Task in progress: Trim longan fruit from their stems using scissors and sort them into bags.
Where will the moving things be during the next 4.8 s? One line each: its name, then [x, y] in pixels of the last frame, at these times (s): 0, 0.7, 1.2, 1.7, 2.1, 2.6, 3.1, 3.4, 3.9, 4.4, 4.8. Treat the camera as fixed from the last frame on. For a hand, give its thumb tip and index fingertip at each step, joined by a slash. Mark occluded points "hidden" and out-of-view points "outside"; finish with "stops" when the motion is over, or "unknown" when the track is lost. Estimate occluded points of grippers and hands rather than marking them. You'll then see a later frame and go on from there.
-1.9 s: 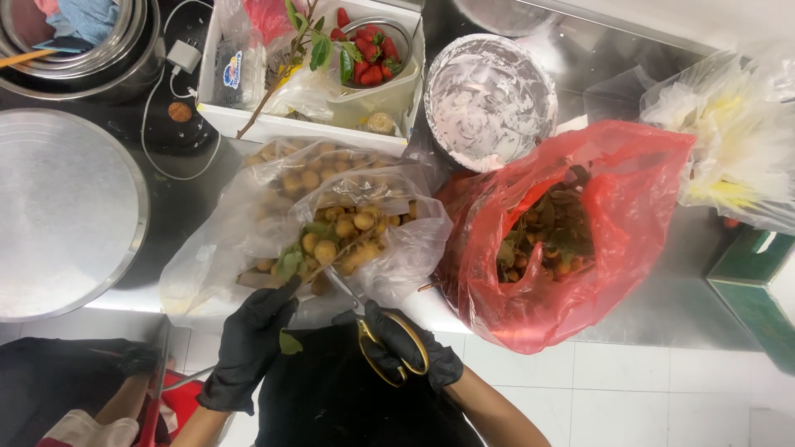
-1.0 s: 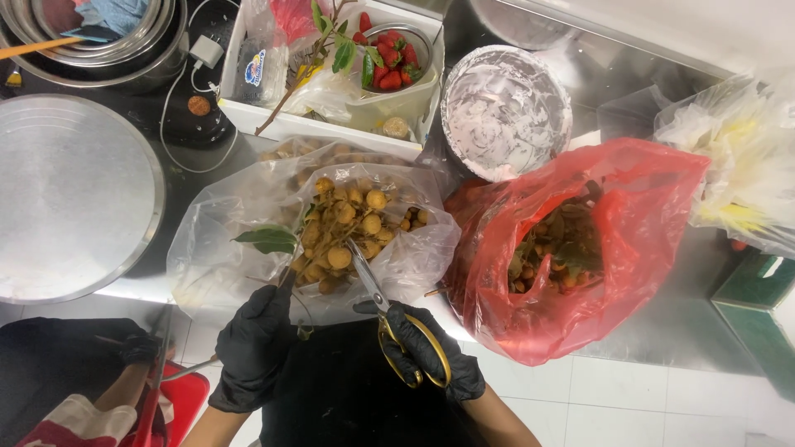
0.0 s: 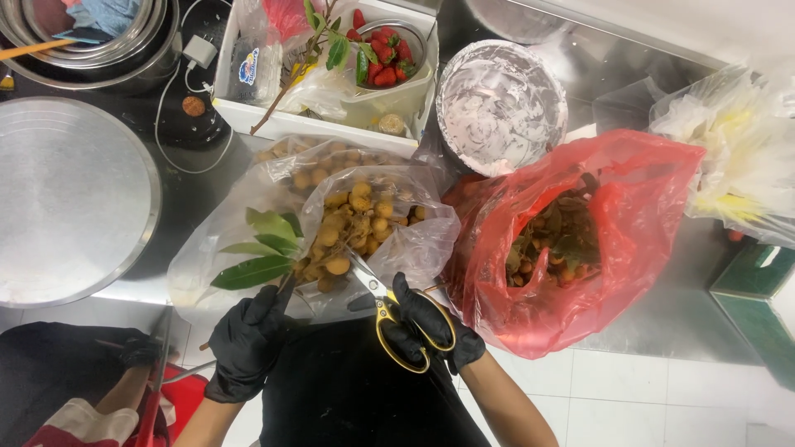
longan branch with a few leaves: [291, 266] [282, 256] [299, 259] [305, 267] [301, 258] [298, 258] [294, 259] [288, 254] [296, 252] [309, 258] [306, 249]
left hand: [276, 302]/[273, 286] [271, 284]/[279, 253] [284, 282]/[281, 273] [279, 296]/[271, 289] [288, 278]/[283, 273] [270, 287]/[285, 263] [265, 286]/[267, 263] [250, 295]/[274, 269] [252, 294]/[275, 265] [270, 299]/[286, 268] [268, 293]/[291, 260]
right hand: [395, 280]/[356, 312] [409, 298]/[372, 308] [400, 290]/[354, 317] [398, 288]/[373, 333] [403, 298]/[361, 331] [379, 321]/[371, 298] [390, 329]/[387, 272] [407, 291]/[395, 292] [383, 324]/[364, 296] [376, 312]/[358, 296] [364, 313]/[357, 304]

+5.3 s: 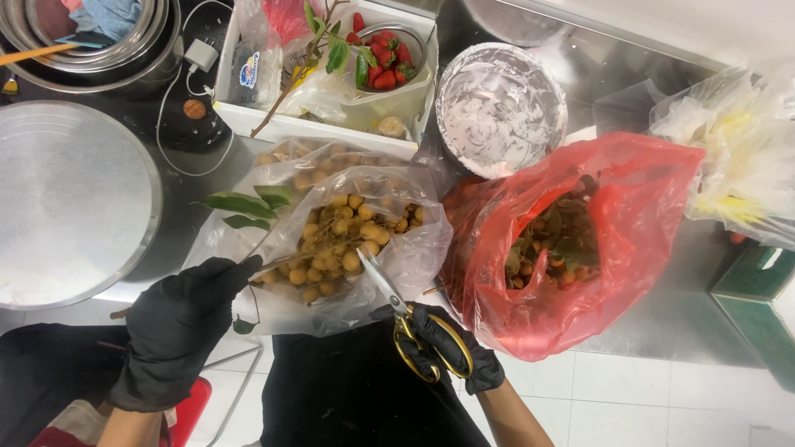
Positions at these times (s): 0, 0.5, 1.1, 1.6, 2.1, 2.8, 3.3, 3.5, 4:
gold-handled scissors: [404, 313] [387, 309] [383, 303] [373, 295] [394, 295] [395, 300] [390, 301] [384, 298] [383, 297]
longan branch with a few leaves: [270, 252] [275, 261] [280, 260] [292, 259] [263, 259] [275, 258] stops
left hand: [224, 295]/[259, 256] [235, 309]/[268, 270] [235, 304]/[255, 270] [248, 311]/[262, 275] [233, 296]/[262, 266] [267, 301]/[276, 271] [274, 294]/[279, 270] [278, 298]/[282, 274] [280, 299]/[283, 277]
right hand: [418, 309]/[378, 316] [395, 309]/[364, 311] [384, 299]/[358, 298] [361, 297]/[350, 297] [408, 281]/[363, 297] [413, 279]/[378, 319] [422, 283]/[357, 320] [418, 274]/[355, 316] [420, 274]/[347, 319]

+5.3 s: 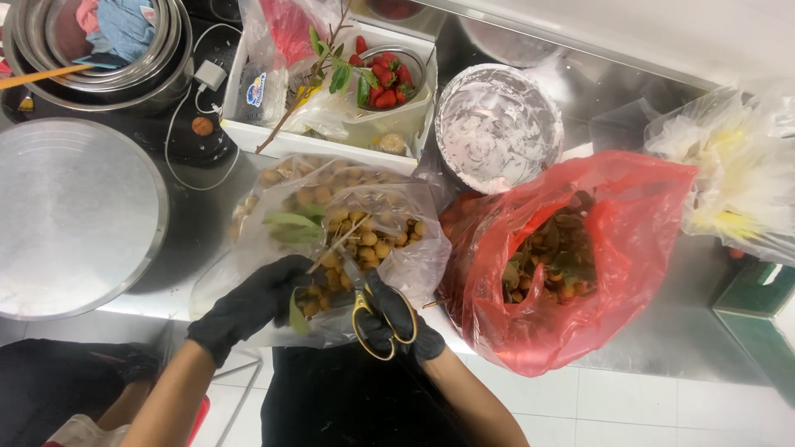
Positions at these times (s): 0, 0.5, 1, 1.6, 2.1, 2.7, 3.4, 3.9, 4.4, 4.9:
gold-handled scissors: [365, 296] [427, 253] [420, 299] [492, 365] [589, 311] [597, 378] [594, 378] [596, 371] [581, 361] [583, 375]
longan branch with a few leaves: [311, 255] [295, 191] [251, 25] [321, 64] stops
longan branch with many leaves: hidden hidden hidden hidden hidden hidden hidden [516, 232] [512, 229] [560, 222]
red plastic bag: [559, 261] [559, 261] [559, 261] [559, 261] [559, 261] [535, 242] [546, 263] [534, 262] [577, 266] [577, 266]
left hand: [302, 278]/[309, 270] [293, 223]/[292, 211] [261, 54]/[263, 40] outside [587, 264]/[604, 263] [543, 192]/[540, 189] [493, 210]/[489, 177] [423, 234]/[426, 205] [497, 214]/[504, 207] [531, 165]/[529, 158]
right hand: [376, 271]/[381, 322] [444, 231]/[431, 271] [430, 287]/[389, 311] [505, 352]/[472, 358] [613, 310]/[563, 298] [621, 386]/[575, 347] [616, 383]/[570, 346] [617, 375]/[570, 341] [595, 365]/[555, 335] [593, 382]/[550, 352]

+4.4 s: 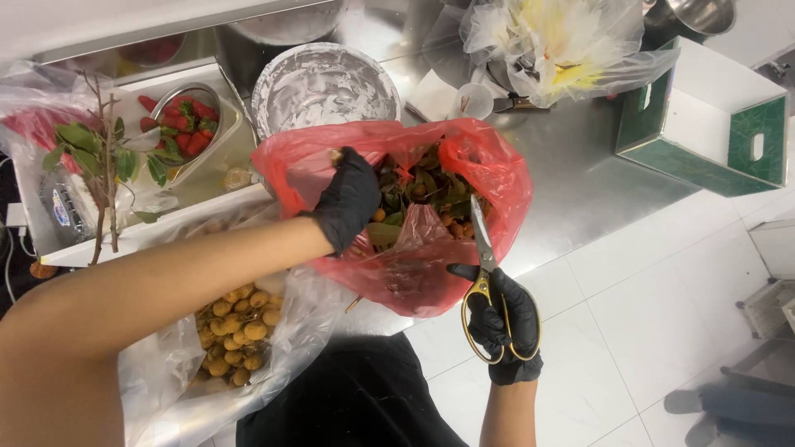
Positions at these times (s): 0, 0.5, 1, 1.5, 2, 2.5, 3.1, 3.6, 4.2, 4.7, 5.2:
gold-handled scissors: [488, 276] [494, 287] [483, 318] [491, 224] [387, 213] [381, 314] [447, 404] [328, 326] [311, 312] [366, 301] [327, 310]
longan branch with many leaves: [383, 192] [390, 170] [385, 130] [411, 166] [391, 201] [398, 242] [375, 231] [236, 309] [470, 261] [275, 259] [196, 429]
clear plastic bag of longans: [224, 330] [224, 330] [224, 330] [224, 330] [224, 330] [224, 330] [224, 330] [208, 293] [234, 311] [203, 298] [208, 323]
left hand: [364, 187]/[369, 177] [333, 136]/[329, 130] [312, 118]/[313, 109] [359, 212]/[369, 210] [340, 228]/[365, 234] [395, 252]/[416, 245] [393, 246]/[386, 258] [245, 329]/[260, 307] [471, 289]/[477, 302] [273, 322]/[293, 292] outside
right hand: [500, 272]/[458, 266] [502, 289]/[461, 283] [515, 329]/[467, 304] [460, 232]/[472, 189] [377, 225]/[380, 196] [398, 312]/[394, 286] [449, 414]/[442, 392] [325, 343]/[306, 320] [351, 304]/[340, 291] [361, 294]/[348, 277] [321, 311]/[309, 295]

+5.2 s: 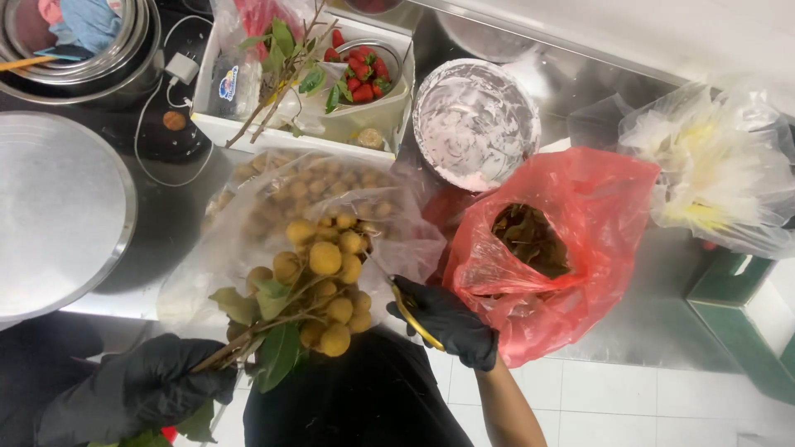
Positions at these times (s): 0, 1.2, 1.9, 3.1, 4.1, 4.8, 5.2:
gold-handled scissors: [397, 296] [371, 250] [364, 302] [368, 291] [375, 278] [379, 269] [359, 274]
longan branch with many leaves: [255, 333] [216, 241] [290, 284] [284, 266] [289, 261] [271, 249] [284, 259]
clear plastic bag of longans: [308, 248] [296, 230] stops
left hand: [202, 384]/[232, 365] [204, 265]/[224, 278] [286, 316]/[292, 300] [266, 310]/[268, 290] [258, 298]/[264, 283] [255, 296]/[253, 254] [262, 279]/[262, 264]
right hand: [396, 294]/[387, 272] [375, 265]/[368, 259] [367, 319]/[348, 312] [383, 289]/[365, 315] [372, 303]/[368, 294] [390, 280]/[370, 271] [359, 276]/[349, 289]

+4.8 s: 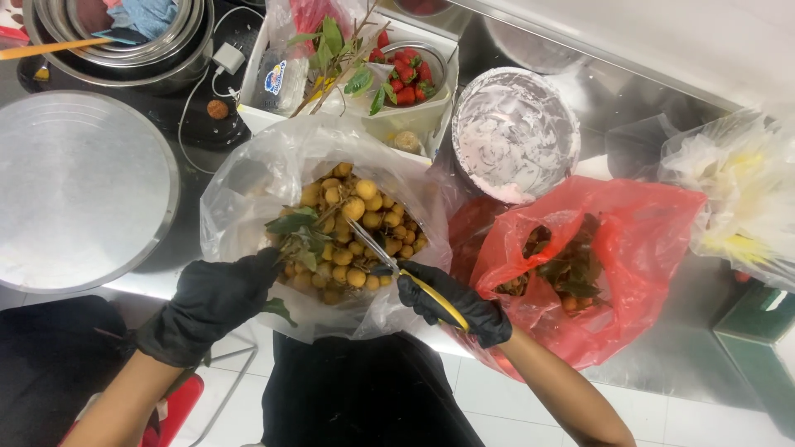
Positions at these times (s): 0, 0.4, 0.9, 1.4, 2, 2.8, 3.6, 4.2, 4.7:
gold-handled scissors: [400, 271] [381, 275] [374, 280] [380, 273] [384, 285] [398, 298] [378, 284] [369, 309] [366, 299]
longan branch with many leaves: [296, 243] [309, 255] [325, 265] [320, 271] [310, 268] [290, 258] [287, 258] [303, 247] [309, 251]
left hand: [277, 288]/[278, 247] [286, 273]/[288, 258] [305, 307]/[313, 285] [300, 305]/[308, 276] [278, 307]/[300, 276] [277, 288]/[291, 279] [270, 287]/[286, 265] [296, 247]/[305, 269] [317, 263]/[322, 281]
right hand: [410, 283]/[390, 272] [381, 277]/[369, 288] [382, 281]/[375, 306] [412, 263]/[358, 274] [393, 278]/[367, 294] [426, 285]/[391, 313] [386, 278]/[380, 308] [392, 295]/[380, 333] [391, 283]/[371, 313]

